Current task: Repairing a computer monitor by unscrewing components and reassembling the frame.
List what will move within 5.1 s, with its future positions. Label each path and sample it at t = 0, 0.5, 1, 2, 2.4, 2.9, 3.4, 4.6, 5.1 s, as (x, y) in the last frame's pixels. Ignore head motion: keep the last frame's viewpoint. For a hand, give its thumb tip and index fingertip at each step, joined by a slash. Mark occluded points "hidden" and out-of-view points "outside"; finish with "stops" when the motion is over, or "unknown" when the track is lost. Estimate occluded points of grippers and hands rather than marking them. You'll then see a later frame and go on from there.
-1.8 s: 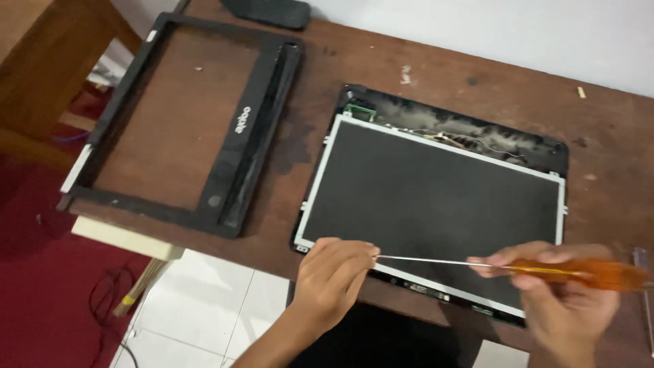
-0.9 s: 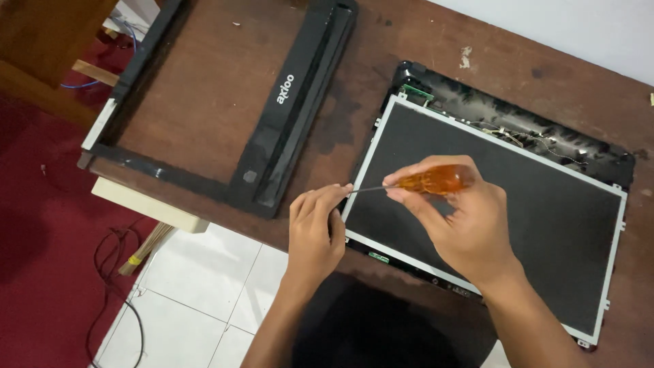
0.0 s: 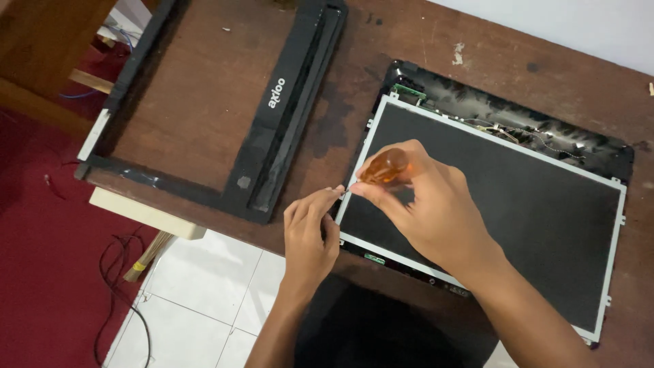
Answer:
orange-handled screwdriver: (380, 170) (367, 160) (371, 165) (361, 174) (357, 179) (346, 172) hidden (366, 173) (347, 173)
left hand: (324, 214)/(341, 192) (331, 216)/(330, 190) (332, 218)/(330, 193) (386, 164)/(386, 145) (403, 186)/(362, 135) (371, 168)/(351, 143) (353, 177)/(379, 135) (392, 170)/(375, 147) (376, 170)/(373, 141)
right hand: (356, 190)/(376, 171) (360, 181)/(357, 123) (342, 185)/(359, 125) (342, 183)/(371, 183) (334, 196)/(350, 174) (327, 183)/(337, 165) (348, 189)/(326, 154) (354, 177)/(366, 171) (343, 182)/(341, 166)

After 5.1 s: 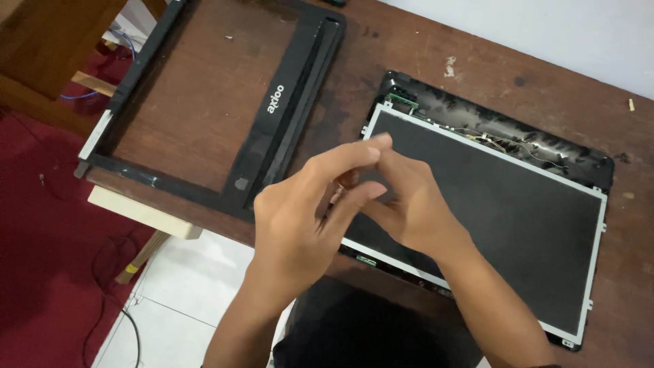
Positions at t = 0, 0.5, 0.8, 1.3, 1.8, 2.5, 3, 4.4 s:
orange-handled screwdriver: (347, 180) outside outside outside outside (646, 289) (574, 294) (446, 282)
small dark screw: hidden hidden hidden hidden hidden (522, 247) (409, 286) (340, 264)
left hand: (375, 178)/(373, 150) (478, 201)/(472, 184) (627, 202)/(629, 194) (585, 154)/(603, 163) (598, 152)/(608, 162) (511, 249)/(515, 243) (405, 286)/(394, 278) (339, 265)/(334, 266)
right hand: (343, 189)/(341, 173) (637, 319)/outside outside outside outside (648, 301)/(652, 283) (590, 296)/(601, 273) (432, 278)/(433, 260)

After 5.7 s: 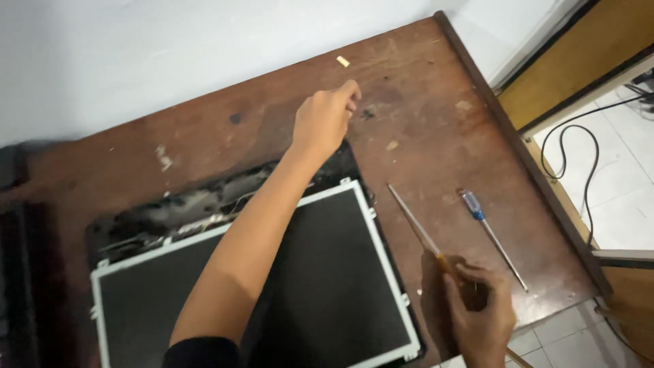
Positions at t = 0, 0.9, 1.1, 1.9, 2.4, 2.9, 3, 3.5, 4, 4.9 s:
orange-handled screwdriver: (439, 258) (441, 252) (438, 239) (418, 243) stops
black Axioo monitor bezel: (18, 286) (18, 286) (18, 286) (7, 346) (63, 280) (250, 169) (244, 177) (310, 220) (293, 235) (297, 244)
left hand: (344, 110)/(355, 102) (327, 128)/(327, 108) (139, 295)/(127, 291) outside outside unknown
right hand: (451, 276)/(467, 271) (446, 273)/(466, 256) (445, 255)/(458, 235) (317, 332)/(337, 308) outside/(209, 359) (399, 217)/(397, 172) (382, 166)/(368, 116) (273, 172)/(282, 154) (357, 203)/(374, 161) (360, 208)/(367, 171)

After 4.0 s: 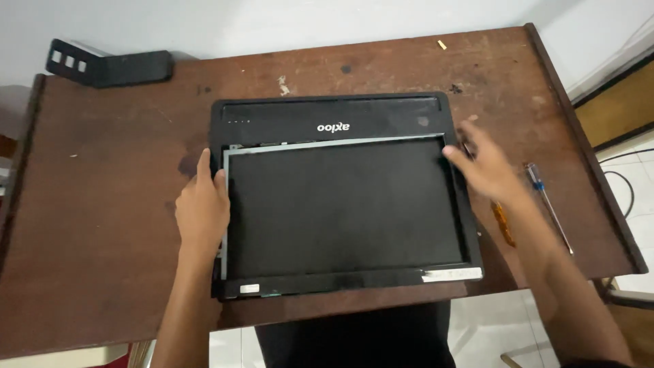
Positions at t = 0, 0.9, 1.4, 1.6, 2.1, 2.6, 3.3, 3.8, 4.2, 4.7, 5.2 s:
left hand: (219, 175)/(203, 154) (229, 179)/(214, 160) (226, 180)/(216, 163) (226, 182)/(215, 162) (226, 184)/(216, 162) (232, 180)/(219, 161) (232, 180)/(218, 161) (228, 180)/(213, 162) (215, 186)/(199, 161) (147, 225)/(142, 203) outside/(140, 367)
right hand: (441, 150)/(460, 121) (444, 154)/(453, 128) (446, 149)/(451, 128) (447, 148)/(455, 126) (443, 159)/(461, 121) (435, 219)/(476, 150) (400, 125)/(431, 83) (297, 131)/(311, 80) (229, 133)/(232, 93) (196, 179)/(199, 140) (171, 299)/(169, 238)

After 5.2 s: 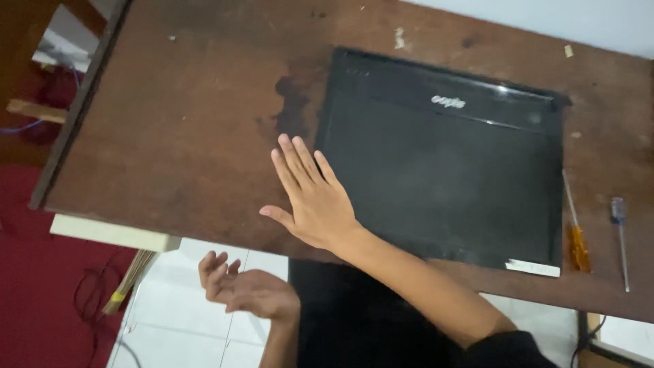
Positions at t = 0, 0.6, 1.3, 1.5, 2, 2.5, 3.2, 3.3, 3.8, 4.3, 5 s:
black Axioo monitor bezel: (437, 162) (452, 174) (433, 147) (433, 149) (434, 151) (427, 152) stops
LCD panel in black rear casing: (437, 172) (447, 182) (430, 156) (430, 158) (432, 159) (425, 160) stops
left hand: (228, 303)/(228, 264) (333, 220)/(309, 197) (312, 199)/(290, 170) (313, 202)/(289, 170) (302, 203)/(287, 172) (295, 116)/(311, 85) (289, 124)/(306, 92) (291, 118)/(308, 89) stops
right hand: (262, 211)/(276, 152) (555, 252)/(573, 236) (535, 222)/(545, 209) (537, 225)/(548, 212) (549, 225)/(553, 212) (559, 177)/(559, 154) (559, 178)/(562, 162) (556, 172)/(562, 154) (551, 176)/(544, 148) stops

